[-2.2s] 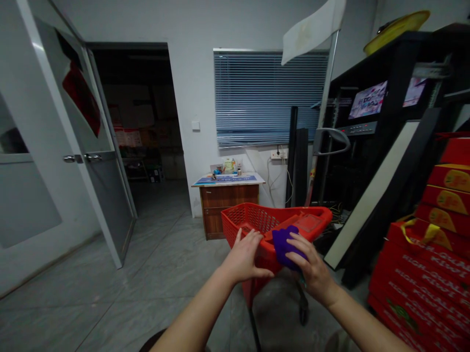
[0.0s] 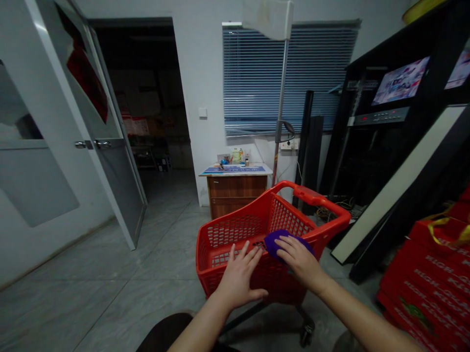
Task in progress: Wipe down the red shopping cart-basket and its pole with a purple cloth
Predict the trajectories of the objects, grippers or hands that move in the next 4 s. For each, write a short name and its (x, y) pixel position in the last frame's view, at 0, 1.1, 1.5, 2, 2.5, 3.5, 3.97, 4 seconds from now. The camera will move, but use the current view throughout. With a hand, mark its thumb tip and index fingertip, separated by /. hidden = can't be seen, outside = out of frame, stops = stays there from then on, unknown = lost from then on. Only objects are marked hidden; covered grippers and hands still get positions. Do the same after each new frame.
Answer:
red shopping cart with flag pole: (258, 244) (260, 244) (262, 242) (262, 242) (267, 239) stops
purple cloth: (283, 243) (284, 242) (310, 228) (285, 244) (308, 227) (280, 242) (285, 235) (292, 231)
left hand: (268, 300)/(264, 252) (273, 296)/(267, 249) (270, 293)/(269, 249) (276, 291)/(270, 247) (240, 293)/(242, 255) (262, 302)/(254, 252) (256, 298)/(249, 251) (256, 298)/(249, 251)
right hand: (284, 258)/(275, 254) (283, 258)/(270, 250) (319, 243)/(304, 235) (282, 256)/(270, 247) (316, 245)/(299, 232) (291, 259)/(272, 245) (298, 247)/(281, 239) (303, 244)/(287, 235)

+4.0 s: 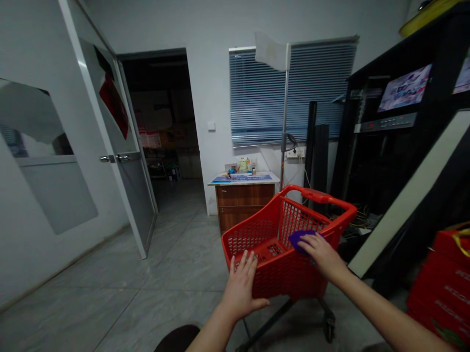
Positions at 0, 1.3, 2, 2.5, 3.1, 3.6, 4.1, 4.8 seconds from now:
red shopping cart with flag pole: (280, 245) (275, 249) (272, 249) (270, 250) (266, 246) (267, 239) (268, 237) (270, 236)
purple cloth: (303, 240) (313, 243) (331, 230) (326, 235) (325, 238) (313, 245) (307, 250) (310, 244)
left hand: (269, 309)/(260, 260) (264, 287)/(256, 254) (293, 286)/(284, 251) (274, 281)/(273, 254) (277, 267)/(277, 240) (307, 266)/(298, 230) stops
right hand: (315, 253)/(297, 244) (314, 256)/(297, 244) (349, 247)/(327, 233) (341, 251)/(321, 240) (331, 255)/(313, 248) (314, 266)/(307, 265) (309, 261)/(298, 250) (299, 254)/(302, 239)

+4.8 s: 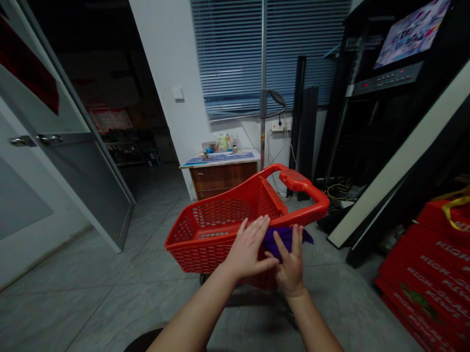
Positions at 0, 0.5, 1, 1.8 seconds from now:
purple cloth: (285, 239) (284, 245) (309, 223) (323, 209)
left hand: (280, 265)/(271, 220) (281, 263)/(270, 218) (293, 280)/(274, 225) (264, 272)/(255, 225)
right hand: (272, 250)/(275, 233) (275, 255)/(272, 243) (280, 232)/(285, 226) (302, 219)/(300, 210)

